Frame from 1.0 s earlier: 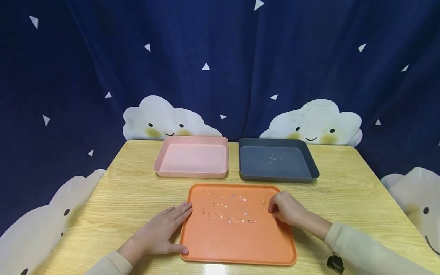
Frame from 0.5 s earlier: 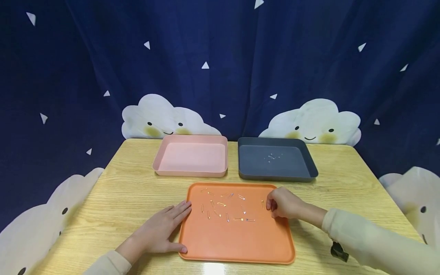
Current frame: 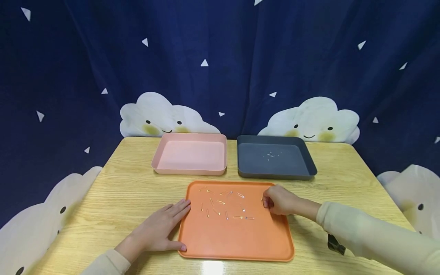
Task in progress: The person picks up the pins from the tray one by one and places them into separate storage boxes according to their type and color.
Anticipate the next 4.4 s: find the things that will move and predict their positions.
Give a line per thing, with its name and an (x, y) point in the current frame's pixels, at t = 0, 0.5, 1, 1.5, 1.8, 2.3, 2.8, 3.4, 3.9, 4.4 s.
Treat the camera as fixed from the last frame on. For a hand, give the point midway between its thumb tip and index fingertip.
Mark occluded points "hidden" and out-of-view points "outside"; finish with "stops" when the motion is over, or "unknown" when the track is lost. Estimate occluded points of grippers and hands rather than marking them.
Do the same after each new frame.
silver safety pin: hidden hidden (263, 212) (263, 211) (266, 207) (267, 195) (268, 181) (266, 158) hidden hidden
right hand: (272, 208) (267, 210) (263, 210) (261, 210) (262, 207) (263, 194) (266, 180) (265, 158) (266, 149) (266, 150)

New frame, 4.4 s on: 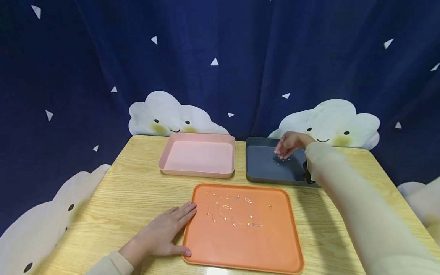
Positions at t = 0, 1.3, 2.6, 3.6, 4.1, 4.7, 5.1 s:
silver safety pin: (257, 225) (257, 225) hidden (255, 224) (256, 223) (260, 212) (262, 197)
right hand: (277, 154) (271, 159) (258, 222) (259, 221) (256, 220) (262, 211) (263, 196)

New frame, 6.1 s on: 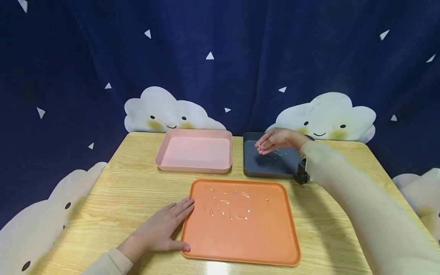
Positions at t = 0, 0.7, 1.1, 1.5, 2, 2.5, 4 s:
right hand: (260, 148) (259, 144) (261, 149) (261, 147) (256, 159) (253, 191) (251, 194)

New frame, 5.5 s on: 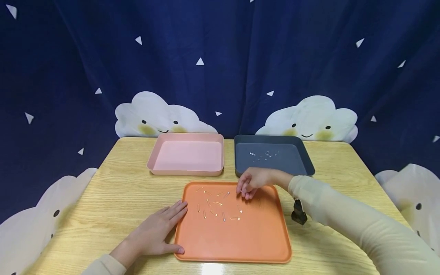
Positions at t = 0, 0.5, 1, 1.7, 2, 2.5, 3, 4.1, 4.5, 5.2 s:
silver safety pin: (243, 195) (245, 189) (249, 179) (260, 158) (266, 150) (270, 146) (262, 151) stops
right hand: (244, 193) (246, 187) (249, 178) (261, 157) (265, 150) (270, 145) (265, 149) (250, 153) (242, 178) (242, 208)

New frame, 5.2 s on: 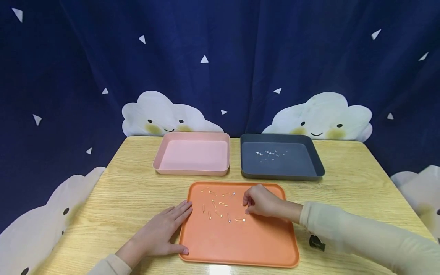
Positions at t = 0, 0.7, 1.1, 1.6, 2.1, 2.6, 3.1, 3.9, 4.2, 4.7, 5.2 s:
silver safety pin: (246, 213) (245, 213) (245, 212) (244, 211) (249, 208) (260, 188) (272, 167) (287, 151) (290, 155) (290, 160) (290, 162)
right hand: (248, 209) (248, 210) (248, 209) (245, 204) (250, 206) (260, 187) (272, 166) (288, 150) (292, 153) (294, 154) (265, 153)

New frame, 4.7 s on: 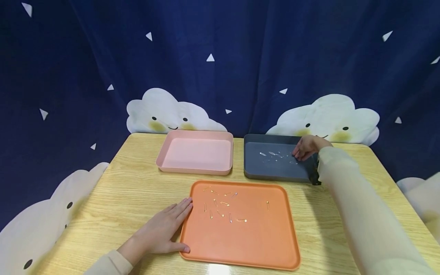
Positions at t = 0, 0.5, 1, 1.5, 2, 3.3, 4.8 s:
silver safety pin: (235, 195) (235, 195) (235, 195) (235, 195) (232, 197) (232, 200) (252, 182)
right hand: (298, 156) (268, 154) (241, 186) (236, 196) (236, 196) (235, 200) (254, 181)

